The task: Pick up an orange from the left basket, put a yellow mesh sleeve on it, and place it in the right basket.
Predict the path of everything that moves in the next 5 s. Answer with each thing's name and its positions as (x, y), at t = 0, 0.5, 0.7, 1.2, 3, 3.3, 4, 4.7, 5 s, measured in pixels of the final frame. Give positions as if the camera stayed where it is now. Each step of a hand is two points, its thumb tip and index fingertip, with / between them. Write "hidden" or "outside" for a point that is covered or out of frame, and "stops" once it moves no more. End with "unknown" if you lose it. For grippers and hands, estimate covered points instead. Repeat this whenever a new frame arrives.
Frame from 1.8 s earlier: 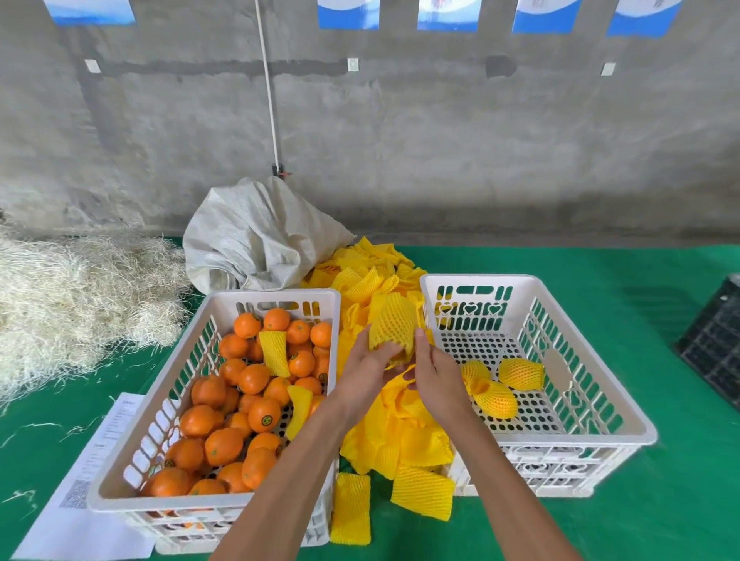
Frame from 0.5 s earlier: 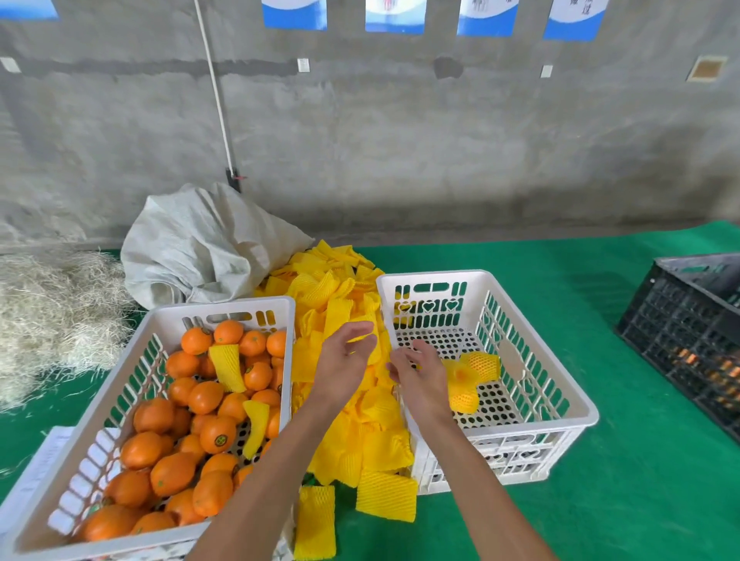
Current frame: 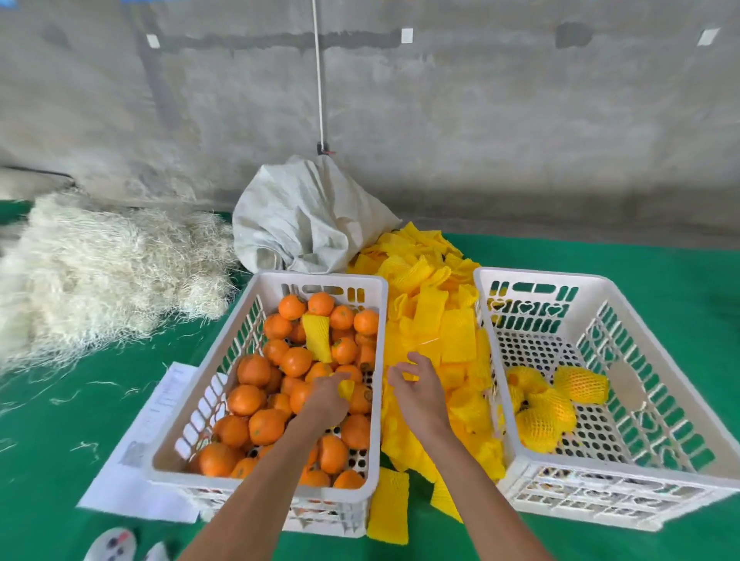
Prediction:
yellow mesh sleeve: (346, 389) (335, 358) (366, 340) (381, 355) (406, 373) (418, 371) (419, 369) (392, 346) (445, 346)
orange: (356, 431) (356, 431) (356, 431) (356, 431) hidden (357, 405) (393, 368) (387, 350) (439, 353)
left hand: (339, 400)/(348, 371) (334, 368)/(339, 353) (361, 357)/(362, 316) (376, 371)/(377, 368) unknown
right hand: (391, 363)/(406, 350) (391, 356)/(389, 356) (374, 343)/(372, 347) (397, 359)/(394, 379) (418, 348)/(411, 350) (429, 346)/(425, 347) (425, 333)/(430, 364) (414, 343)/(424, 369) (451, 344)/(444, 354)

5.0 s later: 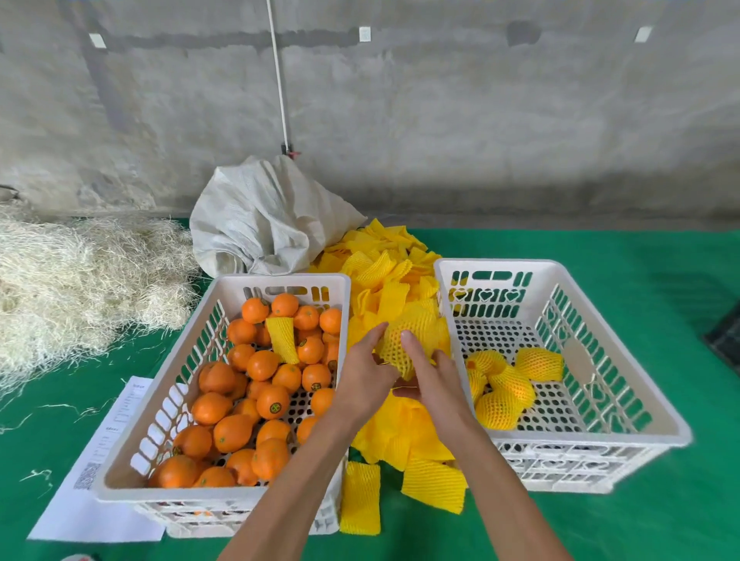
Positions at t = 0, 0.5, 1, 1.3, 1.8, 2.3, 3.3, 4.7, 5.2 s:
yellow mesh sleeve: (409, 338) (550, 414) stops
orange: (404, 345) (546, 411) stops
orange: (309, 430) (309, 430) (309, 430) (304, 423) (319, 390) (371, 288) (375, 293) (392, 290) (383, 303)
yellow mesh sleeve: hidden hidden hidden (381, 381) (402, 358) (398, 315) (406, 293) (397, 306) (375, 297)
left hand: (393, 367)/(386, 319) (406, 344)/(397, 330) (296, 383)/(291, 372) (324, 426)/(308, 416) (327, 393)/(301, 391) (385, 302)/(375, 284) (384, 302)/(389, 291) (400, 290)/(386, 295) (391, 307)/(382, 311)
right hand: (407, 333)/(404, 345) (458, 352)/(465, 346) (369, 390)/(389, 372) (370, 381)/(385, 368) (389, 347)/(394, 347) (403, 295)/(400, 294) (419, 283)/(407, 282) (408, 280)/(404, 290) (388, 298)/(389, 293)

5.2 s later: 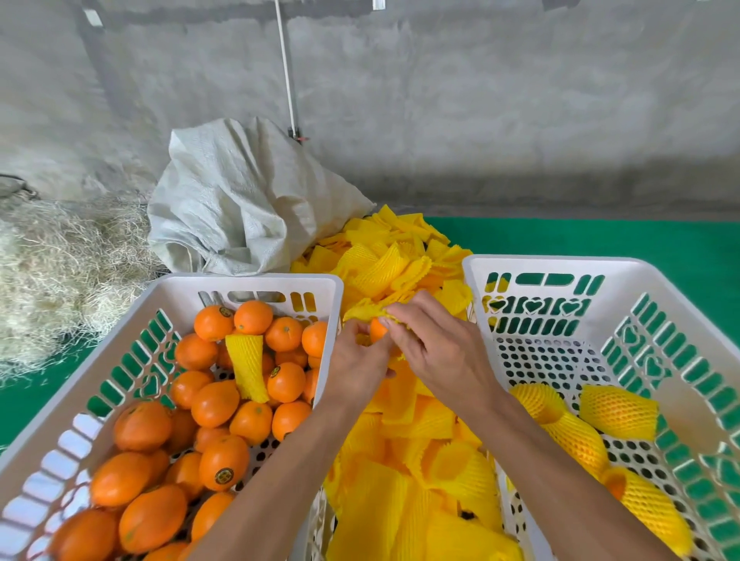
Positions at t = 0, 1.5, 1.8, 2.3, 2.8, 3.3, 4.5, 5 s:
orange: (379, 330) (511, 302) (510, 316) (509, 343) (508, 379) stops
yellow mesh sleeve: (370, 312) (510, 299) (509, 313) (509, 341) (508, 378) stops
orange: (286, 382) (286, 382) (286, 382) (286, 382) (286, 382) (286, 382) (286, 382) (329, 352)
yellow mesh sleeve: hidden hidden hidden (414, 326) (403, 302) (411, 325) (391, 313) (394, 314)
left hand: (395, 327)/(382, 332) (409, 346)/(410, 323) (446, 388)/(436, 339) (414, 329)/(415, 322) (384, 309)/(388, 313) (382, 324)/(401, 327) (335, 281)/(341, 287) (295, 376)/(287, 363)
right hand: (388, 317)/(392, 309) (491, 314)/(541, 294) (508, 377)/(513, 361) (478, 272)/(483, 296) (419, 295)/(419, 317) (421, 307)/(409, 310) (419, 287)/(402, 280) (417, 292)/(404, 287)

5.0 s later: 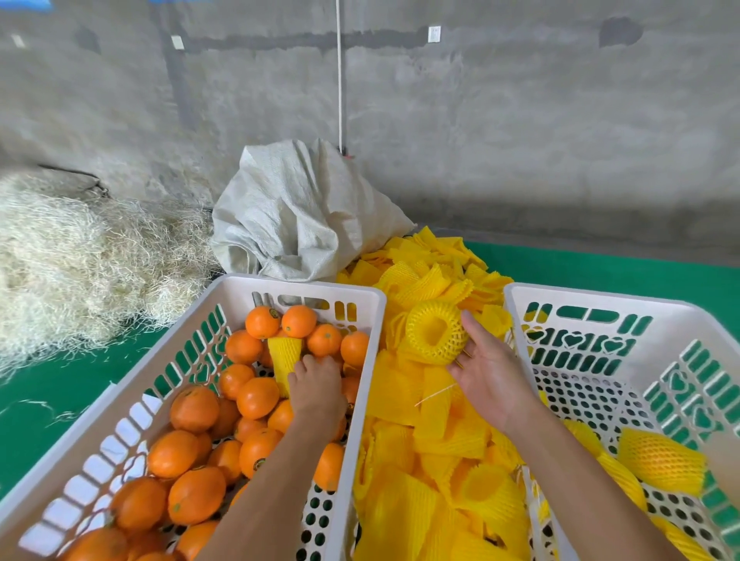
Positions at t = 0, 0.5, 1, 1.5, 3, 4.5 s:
orange: (370, 362) (444, 325) (437, 344) (444, 373) (448, 323) hidden
yellow mesh sleeve: (436, 332) (457, 345) (451, 365) (439, 346) (449, 316) hidden
left hand: (333, 381)/(326, 367) (441, 305)/(440, 309) (449, 331)/(428, 340) (455, 349)/(446, 372) (445, 355)/(419, 303) (428, 355)/(423, 353)
right hand: (461, 313)/(447, 307) (466, 312)/(451, 310) (470, 314)/(460, 335) (448, 334)/(450, 331) (427, 336)/(471, 298) (528, 309)/(543, 293)

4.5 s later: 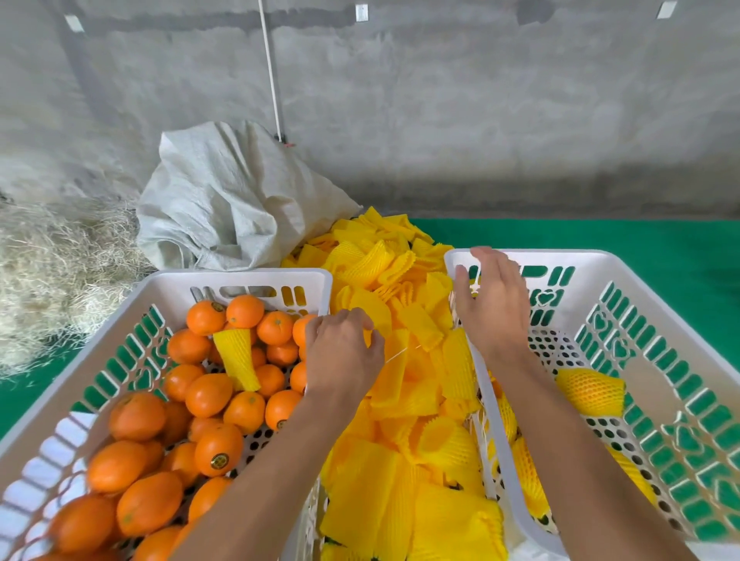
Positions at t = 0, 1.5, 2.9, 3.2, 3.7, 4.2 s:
orange with sticker: (283, 409) (290, 411) (370, 289) (364, 286) (374, 307) (357, 307)
yellow mesh sleeve: hidden (372, 327) (394, 324) (391, 323) (409, 297) (390, 302)
left hand: (374, 324)/(370, 323) (283, 415)/(287, 379) (381, 287)/(384, 289) (353, 268)/(385, 291) (395, 296)/(371, 314) (370, 281)/(366, 295)
right hand: (461, 268)/(475, 252) (384, 330)/(378, 329) (398, 304)/(397, 308) (392, 299)/(392, 302) (422, 280)/(410, 284) (397, 271)/(387, 279)

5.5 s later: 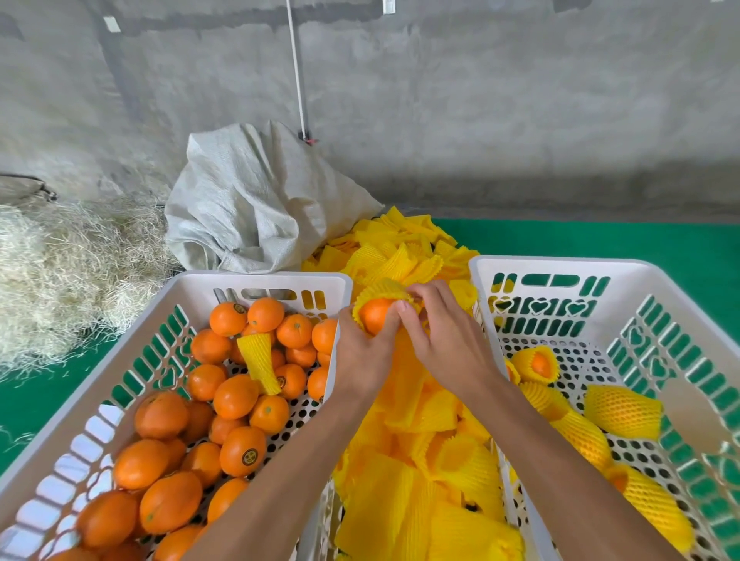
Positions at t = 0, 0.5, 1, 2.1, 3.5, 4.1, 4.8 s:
orange with sticker: (378, 315) (393, 315) (386, 306) (453, 285) (501, 337) stops
yellow mesh sleeve: (383, 300) (394, 312) (389, 300) (452, 281) (501, 336) stops
left hand: (395, 302)/(370, 300) (422, 331)/(374, 292) (398, 304)/(392, 307) (420, 344)/(408, 292) (415, 327)/(405, 316) (384, 323)/(386, 306) (384, 308)/(401, 305)
right hand: (403, 304)/(409, 289) (427, 317)/(412, 291) (417, 312)/(418, 288) (434, 295)/(476, 258) (412, 290)/(418, 310) (418, 299)/(410, 312) (434, 293)/(418, 299)

